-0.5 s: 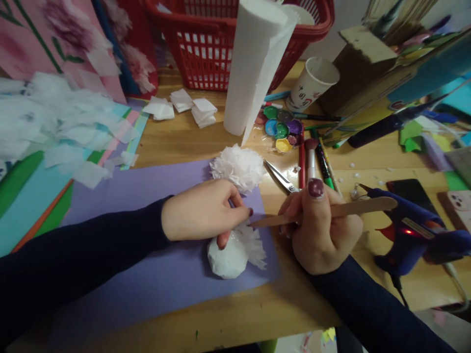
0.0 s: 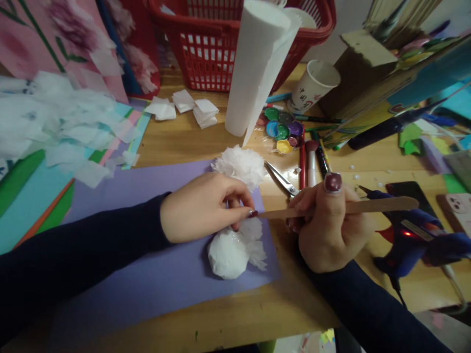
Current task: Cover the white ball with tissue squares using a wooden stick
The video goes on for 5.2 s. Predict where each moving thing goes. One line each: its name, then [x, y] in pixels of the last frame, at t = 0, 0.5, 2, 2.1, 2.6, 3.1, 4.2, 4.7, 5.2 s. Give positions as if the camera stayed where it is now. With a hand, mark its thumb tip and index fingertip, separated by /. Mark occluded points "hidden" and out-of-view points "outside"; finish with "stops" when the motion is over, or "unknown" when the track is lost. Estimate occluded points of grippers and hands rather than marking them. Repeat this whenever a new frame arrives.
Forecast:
wooden stick: [339, 208] [331, 211] [299, 221] [297, 223] [333, 210] [311, 219] [446, 287] [351, 244] [323, 234]
white tissue square: [251, 227] [246, 234] [238, 229] [238, 229] [241, 229] hidden hidden hidden hidden
white tissue square: hidden hidden hidden hidden hidden hidden [254, 225] [252, 241] [250, 240]
left hand: [250, 213]/[250, 219] [242, 224]/[249, 230] [211, 210]/[226, 211] [209, 209]/[225, 211] [209, 208]/[225, 209] [158, 162]/[131, 184] [249, 212]/[259, 215] [250, 230]/[256, 239] [245, 211]/[257, 214]
right hand: [333, 179]/[301, 214] [319, 183]/[293, 219] [272, 204]/[269, 229] [269, 206]/[268, 232] [329, 178]/[308, 218] [342, 178]/[315, 218] unknown

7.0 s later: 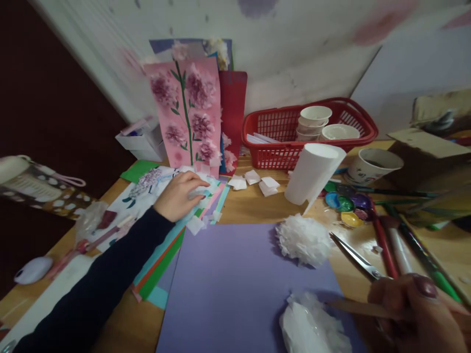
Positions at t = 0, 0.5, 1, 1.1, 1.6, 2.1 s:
wooden stick: [394, 314] [449, 328] [435, 337] [432, 339] [422, 318] [455, 345]
white tissue square: [200, 190] [247, 215] [312, 279] [314, 283] [337, 319] [337, 323]
left hand: [203, 191]/[207, 187] [241, 217]/[242, 216] [307, 277]/[318, 283] [307, 279]/[319, 286] [322, 306]/[335, 322] [333, 322]/[341, 337]
right hand: [400, 283]/[391, 312] [440, 289]/[413, 325] unknown

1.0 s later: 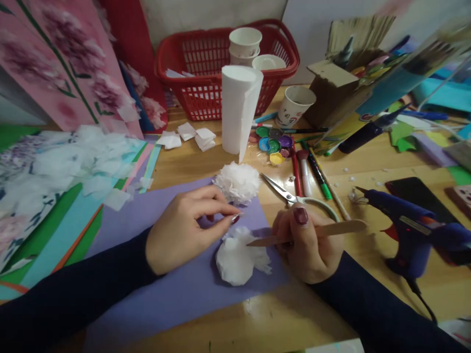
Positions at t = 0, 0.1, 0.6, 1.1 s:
wooden stick: [309, 225] [308, 227] [305, 215] [319, 225]
white tissue square: [237, 215] [238, 217] [254, 238] [255, 241]
left hand: [232, 214]/[243, 215] [232, 216]/[243, 218] [244, 233]/[252, 241] [252, 241]/[258, 250]

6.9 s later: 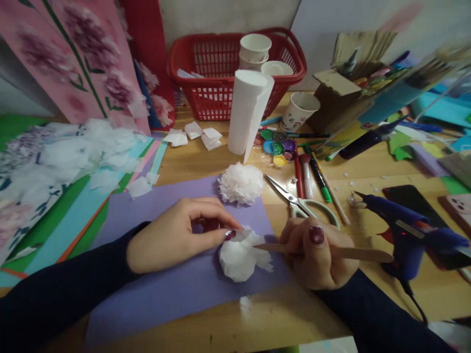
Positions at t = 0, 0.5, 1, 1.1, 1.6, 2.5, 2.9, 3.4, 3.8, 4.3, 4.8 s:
wooden stick: hidden [314, 231] [333, 275] [326, 271] [305, 241] [312, 228] [315, 222] [319, 219] [311, 221] [302, 224] [299, 225]
white tissue square: [241, 235] [259, 249] [262, 250] [255, 245] hidden hidden hidden hidden hidden hidden hidden
white tissue square: [138, 187] [138, 187] [138, 187] [138, 187] [138, 187] [138, 187] [138, 187] [138, 187] [138, 187] [131, 183] [125, 182]
left hand: [229, 231]/[240, 234] [253, 247]/[258, 256] [253, 241]/[259, 247] [248, 246]/[255, 234] [218, 274]/[228, 216] [216, 272]/[225, 216] [214, 277]/[224, 217] [116, 169]/[126, 172] [133, 180]/[132, 184] [121, 190]/[133, 187] [110, 184]/[111, 186]

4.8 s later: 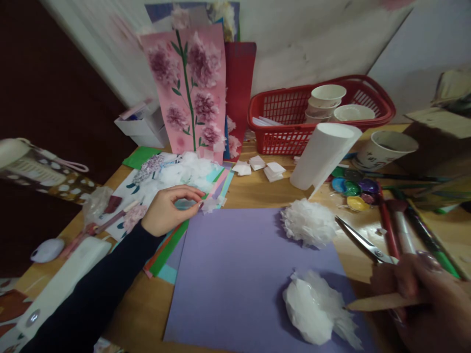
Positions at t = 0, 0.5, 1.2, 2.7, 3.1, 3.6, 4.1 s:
wooden stick: [408, 300] [420, 291] [416, 303] [420, 302] outside [439, 315] outside
white tissue square: [208, 203] [266, 246] [306, 279] [308, 281] [309, 279] [343, 309] [352, 328]
left hand: [200, 203]/[200, 205] [259, 250]/[264, 236] [303, 271]/[317, 275] [308, 277]/[318, 274] [307, 276]/[313, 268] [338, 310]/[349, 289] [347, 318]/[372, 287]
right hand: [407, 255]/[414, 298] [409, 264]/[381, 280] [407, 280]/[381, 299] [408, 270]/[391, 298] [456, 285]/[430, 328] [411, 281]/[388, 316] outside

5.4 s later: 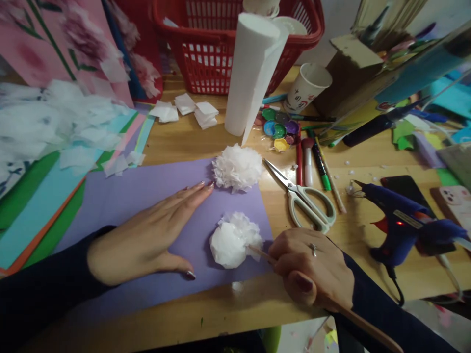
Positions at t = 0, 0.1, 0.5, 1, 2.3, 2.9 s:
wooden stick: [324, 301] [320, 296] [342, 244] [327, 226] hidden [303, 190]
white tissue square: [115, 166] [115, 166] [115, 166] [115, 166] [112, 152] [107, 154]
purple paper sheet: [171, 240] [171, 240] [173, 238] [176, 227] [174, 221] [174, 221]
left hand: [197, 265]/[215, 191] [197, 266]/[215, 190] [197, 268]/[212, 190] [204, 237]/[209, 185] [91, 158]/[103, 127] [95, 138]/[107, 120]
right hand: [295, 276]/[281, 279] [287, 273]/[274, 278] [338, 221]/[309, 253] [329, 199]/[302, 230] unknown

